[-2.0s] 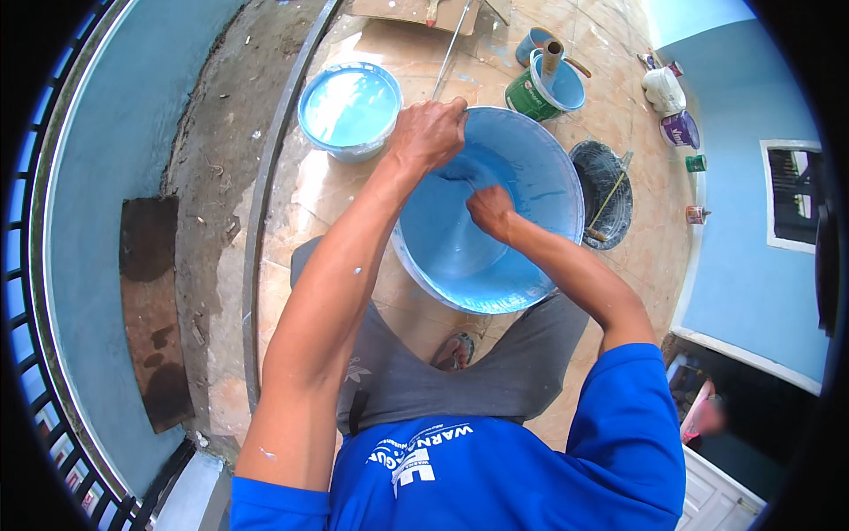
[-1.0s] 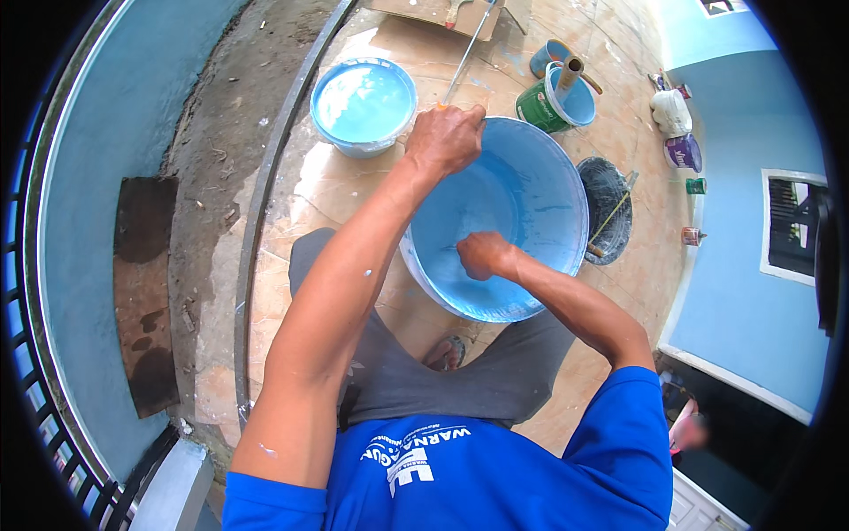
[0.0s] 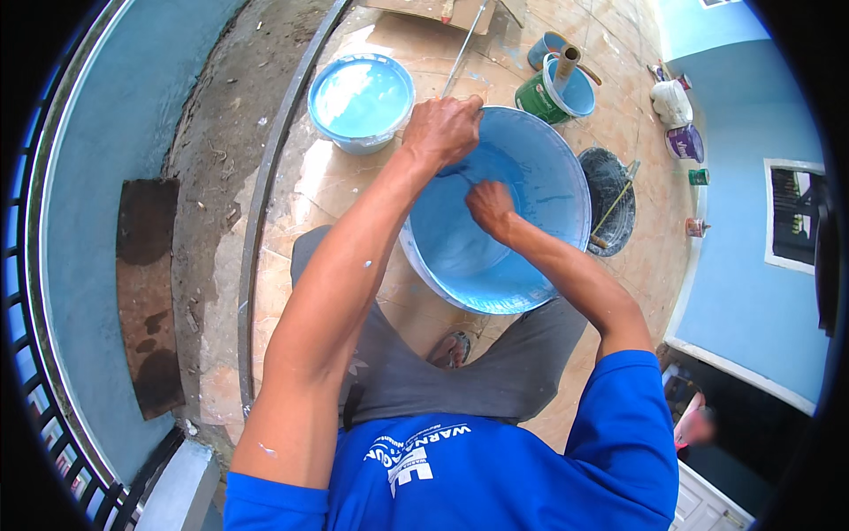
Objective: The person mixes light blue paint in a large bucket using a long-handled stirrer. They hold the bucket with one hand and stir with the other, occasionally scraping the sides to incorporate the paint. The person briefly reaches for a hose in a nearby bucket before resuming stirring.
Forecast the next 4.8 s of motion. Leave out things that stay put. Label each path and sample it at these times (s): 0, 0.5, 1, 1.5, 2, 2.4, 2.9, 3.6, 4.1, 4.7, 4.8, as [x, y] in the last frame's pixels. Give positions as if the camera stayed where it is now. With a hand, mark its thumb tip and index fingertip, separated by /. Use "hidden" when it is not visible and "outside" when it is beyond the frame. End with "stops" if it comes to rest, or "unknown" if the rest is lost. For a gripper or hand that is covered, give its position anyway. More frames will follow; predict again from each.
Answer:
paint-covered roller-style stirrer: [466, 179] [434, 194] [464, 241] [489, 214] [457, 175] [452, 240] [480, 217] [486, 218] [471, 179] [461, 177] [476, 189]
right hand: [473, 206]/[475, 206] [445, 205]/[446, 206] [482, 258]/[484, 260] [498, 245]/[498, 243] [468, 199]/[470, 200] [466, 254]/[465, 252] [488, 240]/[491, 243] [487, 243]/[491, 245] [481, 201]/[480, 204] [471, 199]/[471, 202] [482, 213]/[484, 217]

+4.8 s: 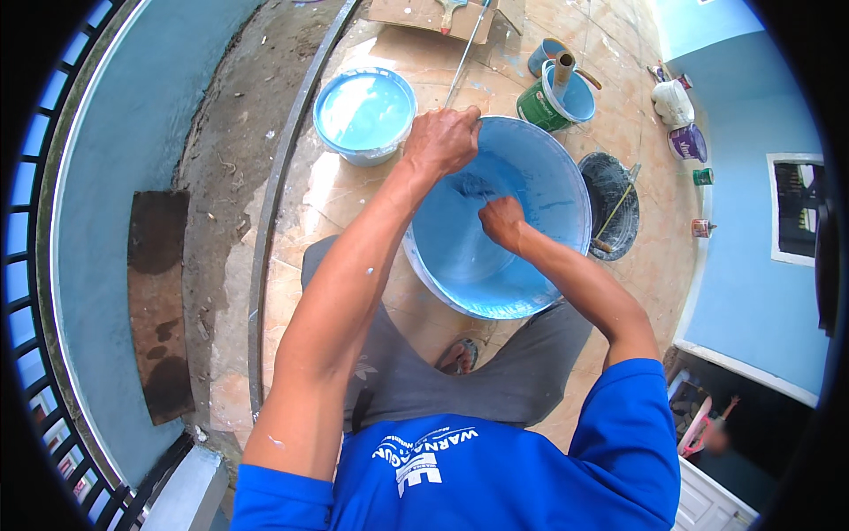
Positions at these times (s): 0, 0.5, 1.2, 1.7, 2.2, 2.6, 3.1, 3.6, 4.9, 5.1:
paint-covered roller-style stirrer: [480, 198] [457, 195] [469, 189] [430, 228] [452, 264] [484, 201] [462, 212] [458, 194] [464, 234] [458, 262]
right hand: [487, 221]/[489, 225] [470, 212]/[467, 213] [476, 205]/[476, 204] [445, 246]/[442, 245] [469, 279]/[468, 279] [488, 228]/[490, 230] [476, 226]/[474, 225] [455, 220]/[453, 213] [476, 269]/[476, 269] [482, 290]/[478, 288]

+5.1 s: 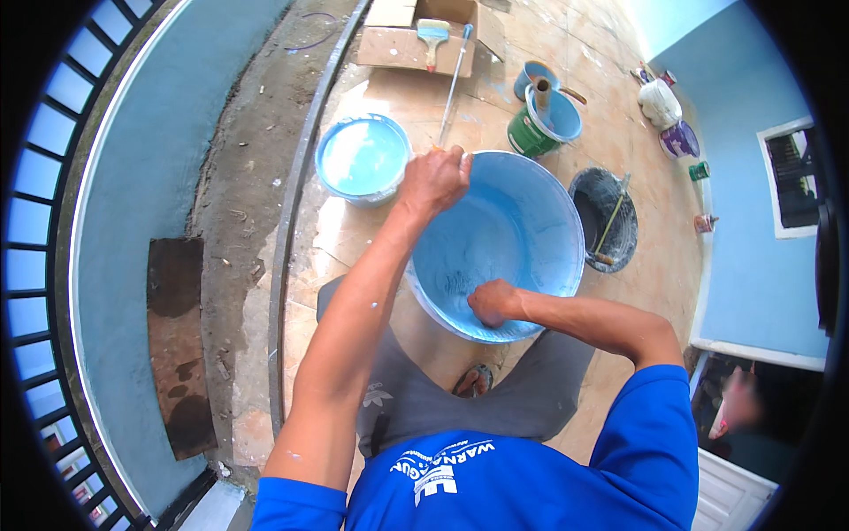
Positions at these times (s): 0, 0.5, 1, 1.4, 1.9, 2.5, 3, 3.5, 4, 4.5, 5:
paint-covered roller-style stirrer: [464, 292] [481, 227] [443, 254] [488, 251] [468, 219] [441, 263] [479, 277] [474, 217] [448, 274] [488, 270] [472, 217]
right hand: [489, 316]/[486, 315] [490, 257]/[490, 257] [455, 269]/[454, 266] [488, 285]/[488, 284] [475, 245]/[476, 243] [449, 275]/[449, 273] [484, 302]/[487, 300] [486, 242]/[484, 241] [458, 284]/[454, 284] [494, 296]/[492, 296] [481, 242]/[480, 238]

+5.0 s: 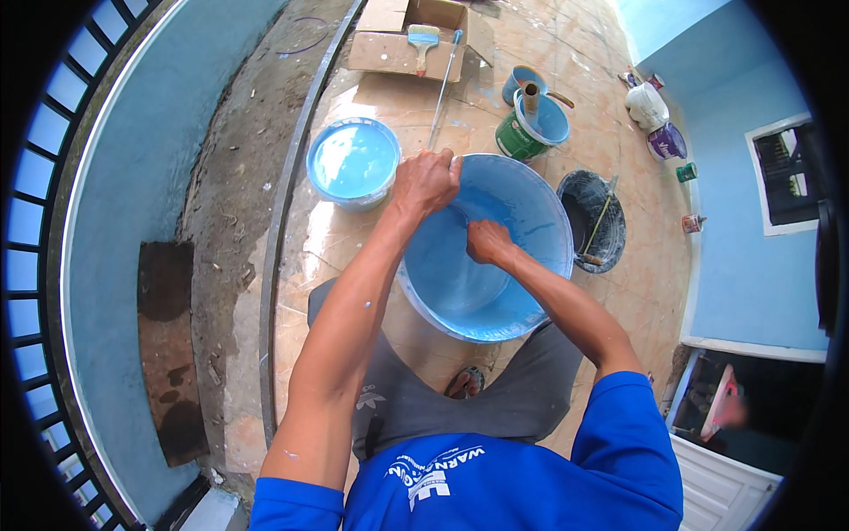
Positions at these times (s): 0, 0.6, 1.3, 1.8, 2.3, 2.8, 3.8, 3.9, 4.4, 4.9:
paint-covered roller-style stirrer: [464, 219] [436, 264] [459, 254] [473, 234] [456, 296] [462, 237] [440, 253] [434, 254] [483, 257] [444, 255]
right hand: [474, 244]/[473, 240] [445, 288]/[445, 286] [487, 260]/[487, 259] [490, 263]/[490, 264] [465, 301]/[466, 306] [472, 269]/[471, 268] [450, 279]/[448, 277] [452, 283]/[450, 282] [496, 270]/[494, 267] [457, 284]/[458, 283]

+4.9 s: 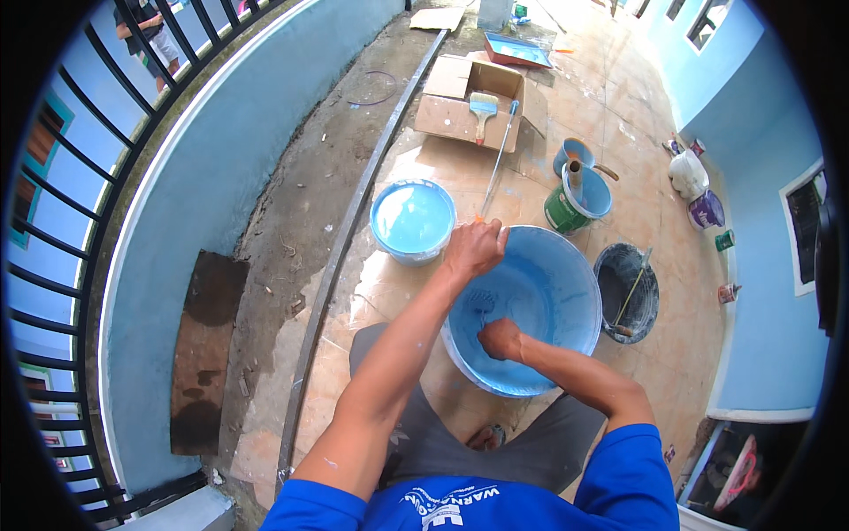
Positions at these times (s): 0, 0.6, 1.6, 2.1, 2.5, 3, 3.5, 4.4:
paint-covered roller-style stirrer: [483, 316] [499, 293] [498, 289] [485, 353] [515, 293] [484, 327] [511, 329] [491, 349]
right hand: [492, 345]/[493, 344] [514, 311]/[514, 311] [504, 310]/[504, 308] [491, 359]/[493, 361] [516, 315]/[514, 313] [484, 338]/[486, 338] [514, 355]/[514, 354] [495, 366]/[497, 364]

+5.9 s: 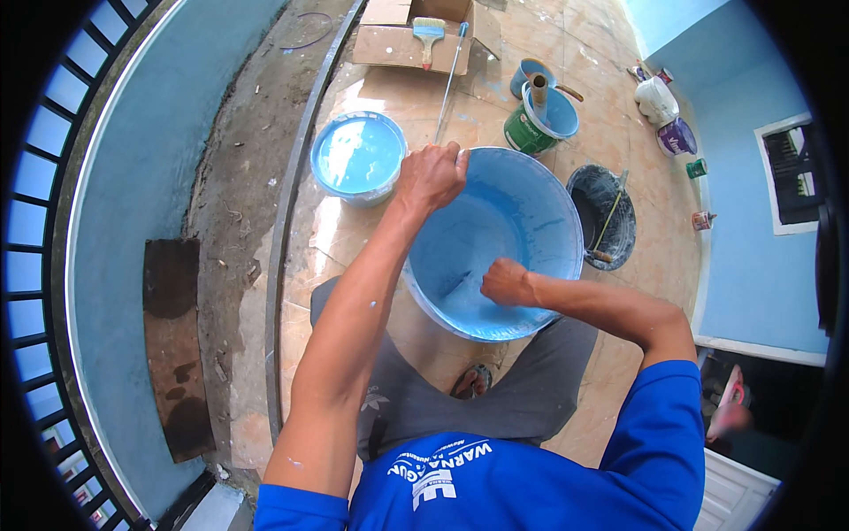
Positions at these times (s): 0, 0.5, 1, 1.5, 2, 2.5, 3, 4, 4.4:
large blue-coated paint bucket: [494, 243] [493, 243] [492, 244] [494, 244] [494, 243] [490, 245] [494, 266] [513, 274] [531, 287]
paint-covered roller-style stirrer: [468, 279] [475, 239] [457, 280] [490, 240] [439, 258] [485, 248] [435, 256] [470, 213] [477, 277]
left hand: [466, 155]/[451, 162] [467, 154]/[452, 160] [468, 155]/[455, 162] [469, 154]/[454, 160] [441, 180]/[417, 161] [415, 266]/[390, 233] [427, 228]/[421, 183] [489, 196]/[474, 170] [526, 214]/[509, 185]
right hand: [496, 291]/[499, 290] [491, 269]/[493, 268] [468, 290]/[467, 287] [492, 274]/[493, 272] [444, 268]/[447, 270] [484, 277]/[483, 277] [448, 270]/[440, 258] [467, 252]/[463, 247] [460, 309]/[457, 304]

